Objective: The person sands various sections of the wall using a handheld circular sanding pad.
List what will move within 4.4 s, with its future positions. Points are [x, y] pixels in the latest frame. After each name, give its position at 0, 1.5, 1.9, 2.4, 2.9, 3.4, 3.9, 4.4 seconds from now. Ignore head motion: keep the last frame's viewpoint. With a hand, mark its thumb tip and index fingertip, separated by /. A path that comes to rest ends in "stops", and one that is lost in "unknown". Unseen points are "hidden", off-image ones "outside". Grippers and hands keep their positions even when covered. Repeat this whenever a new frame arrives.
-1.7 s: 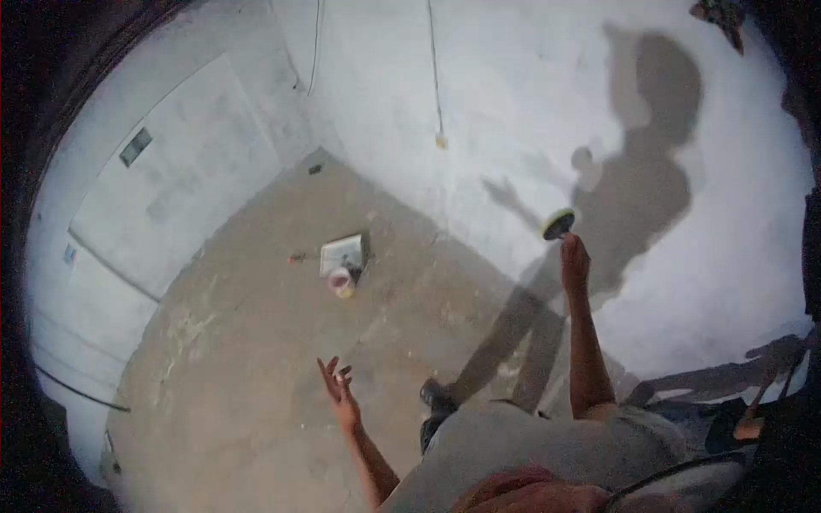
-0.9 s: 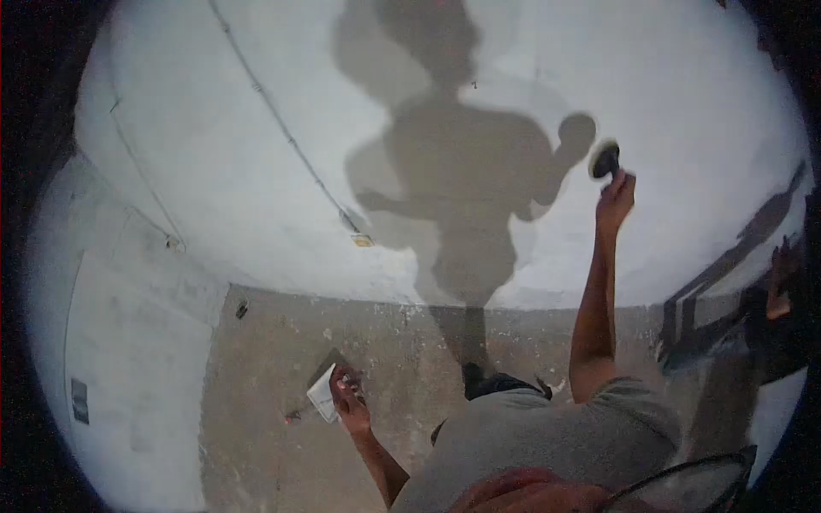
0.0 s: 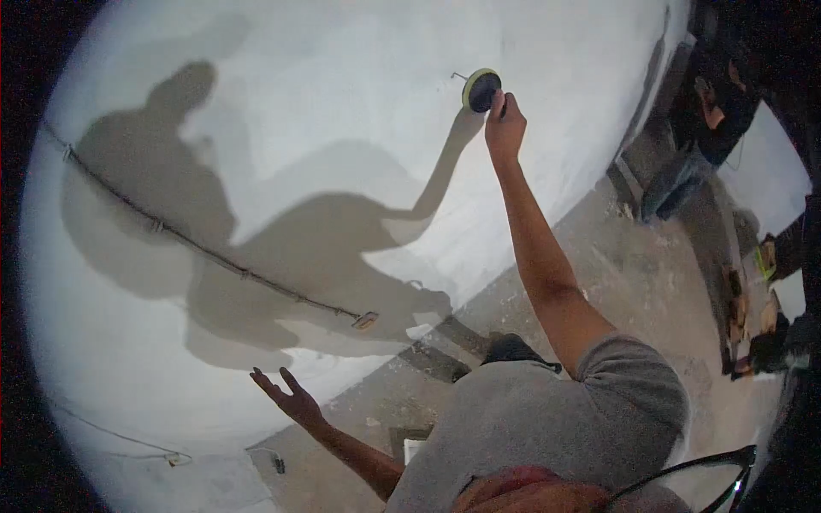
round black and yellow sanding pad: [481, 91] [533, 82] [509, 82] [513, 66] [510, 71] [511, 70] [496, 88] [497, 90]
left hand: [280, 371]/[254, 369] [305, 323]/[273, 316] [310, 321]/[278, 314] stops
right hand: [496, 97]/[497, 108] [546, 85]/[531, 94] [527, 81]/[516, 94] [531, 65]/[522, 81] [529, 71]/[518, 87] [531, 72]/[518, 89] [511, 88]/[507, 105] [513, 89]/[507, 101]

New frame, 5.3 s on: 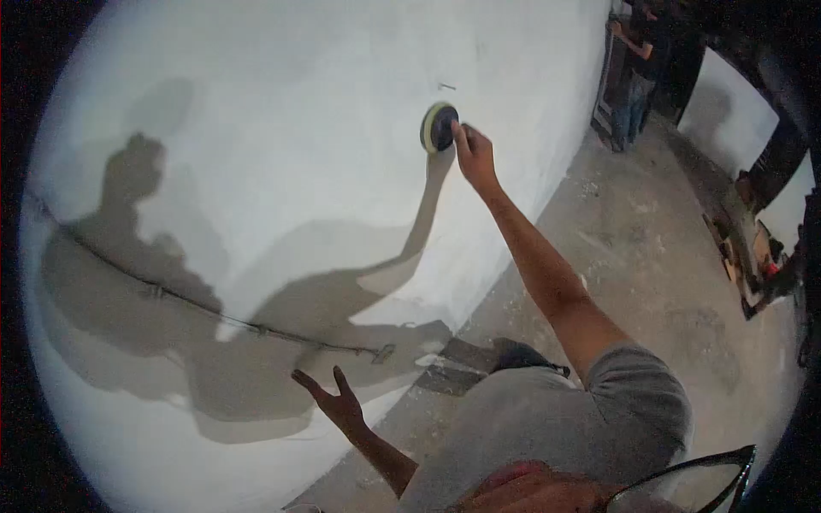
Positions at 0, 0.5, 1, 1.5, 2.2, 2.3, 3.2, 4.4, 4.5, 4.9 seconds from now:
round black and yellow sanding pad: [439, 127] [465, 104] [437, 127] [468, 110] [449, 106] [448, 108] [428, 61] [430, 115] [428, 115] [455, 97]
left hand: [335, 370]/[296, 371] [339, 354]/[295, 360] [336, 360]/[292, 364] [322, 373]/[284, 376] [320, 376]/[284, 376] [318, 381]/[281, 380] [311, 378]/[275, 379] unknown
right hand: [457, 121]/[455, 135] [483, 104]/[473, 120] [460, 122]/[456, 138] [481, 108]/[475, 117] [462, 104]/[458, 124] [460, 105]/[457, 125] [445, 60]/[446, 74] [439, 116]/[441, 124] [437, 120]/[444, 130] [468, 95]/[470, 110]

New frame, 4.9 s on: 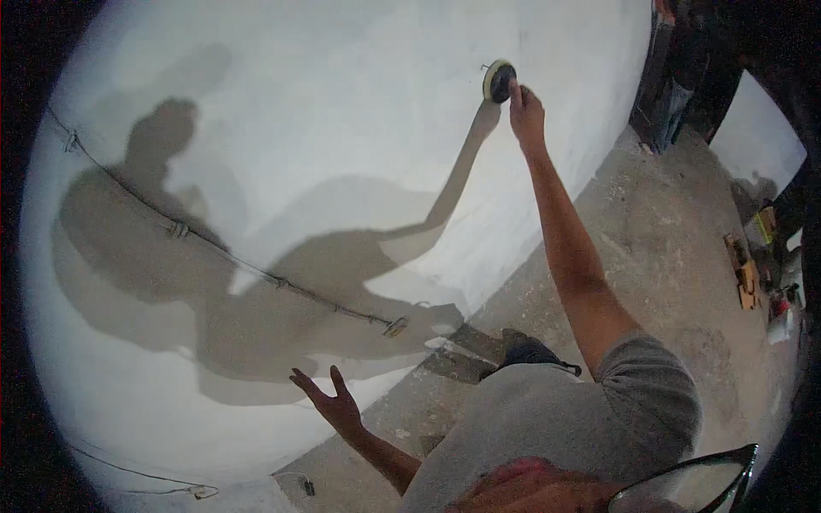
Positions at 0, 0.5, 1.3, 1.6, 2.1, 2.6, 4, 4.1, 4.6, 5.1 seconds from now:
round black and yellow sanding pad: [499, 82] [505, 60] [525, 110] [528, 77] [538, 35] [534, 24] outside [538, 3] [561, 30] [557, 33]
right hand: [513, 82]/[513, 97] [521, 60]/[518, 78] [534, 116]/[532, 124] [537, 86]/[535, 97] [551, 39]/[546, 59] [547, 25]/[543, 41] outside/[550, 14] [551, 5]/[551, 24] [571, 30]/[568, 47] [568, 32]/[563, 48]

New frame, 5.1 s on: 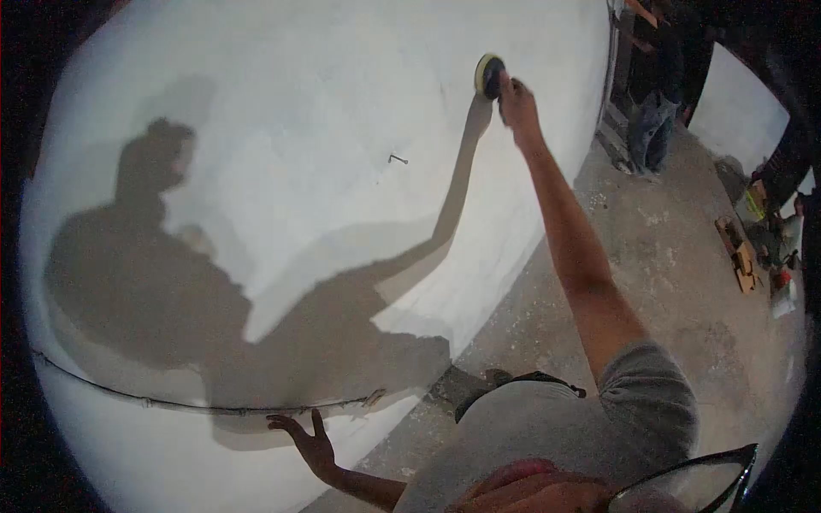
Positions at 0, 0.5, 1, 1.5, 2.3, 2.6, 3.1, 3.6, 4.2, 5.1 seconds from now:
round black and yellow sanding pad: [490, 77] [494, 70] [468, 164] [455, 166] [448, 198] [471, 231] [467, 223] [447, 211] [445, 194] [333, 227]
left hand: [311, 413]/[269, 418] [313, 412]/[269, 416] [312, 410]/[269, 419] [314, 411]/[269, 415] [309, 409]/[270, 412] [308, 409]/[270, 416] [310, 410]/[273, 414] [312, 409]/[271, 411] [312, 413]/[272, 413] [257, 457]/[234, 459]
right hand: [502, 74]/[499, 92] [507, 67]/[504, 90] [479, 166]/[483, 185] [463, 171]/[472, 185] [455, 205]/[461, 219] [480, 232]/[478, 247] [472, 227]/[468, 232] [458, 220]/[459, 231] [457, 194]/[458, 213] [339, 230]/[353, 238]

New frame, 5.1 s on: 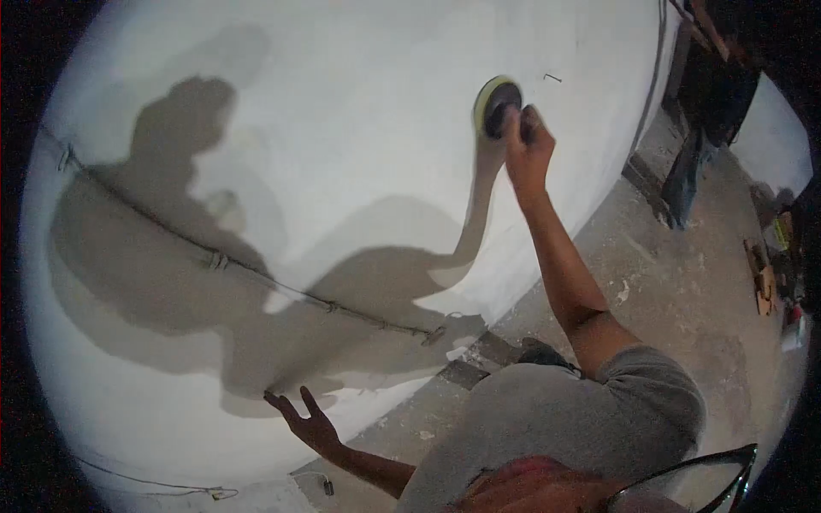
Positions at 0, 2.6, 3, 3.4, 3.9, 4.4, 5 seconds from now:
round black and yellow sanding pad: [498, 108] hidden [511, 27] outside outside outside outside

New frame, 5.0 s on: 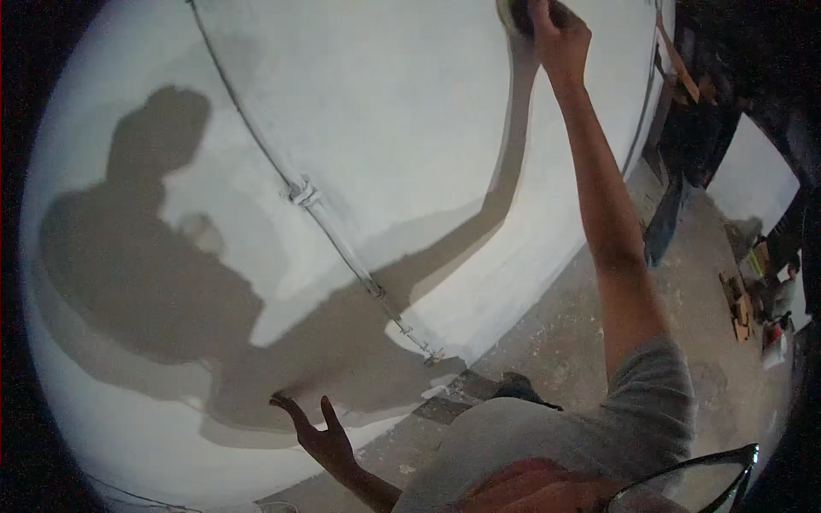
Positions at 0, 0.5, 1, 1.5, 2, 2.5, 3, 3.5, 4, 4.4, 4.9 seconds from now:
round black and yellow sanding pad: [520, 15] [445, 28] [377, 22] [376, 5] [333, 60] [372, 184] [411, 193] [542, 151] [563, 131] [564, 129] [552, 124]
left hand: [319, 402]/[276, 394] [322, 399]/[272, 395] [323, 402]/[276, 396] [326, 403]/[274, 396] [308, 415]/[266, 409] [319, 407]/[270, 402] stops
right hand: [531, 4]/[534, 23] [455, 22]/[469, 17] [387, 13]/outside outside [335, 95]/[365, 47] [376, 209]/[407, 177] [410, 222]/[445, 204] [549, 155]/[557, 161] [569, 135]/[575, 140] [569, 134]/[577, 138] [562, 127]/[572, 134]

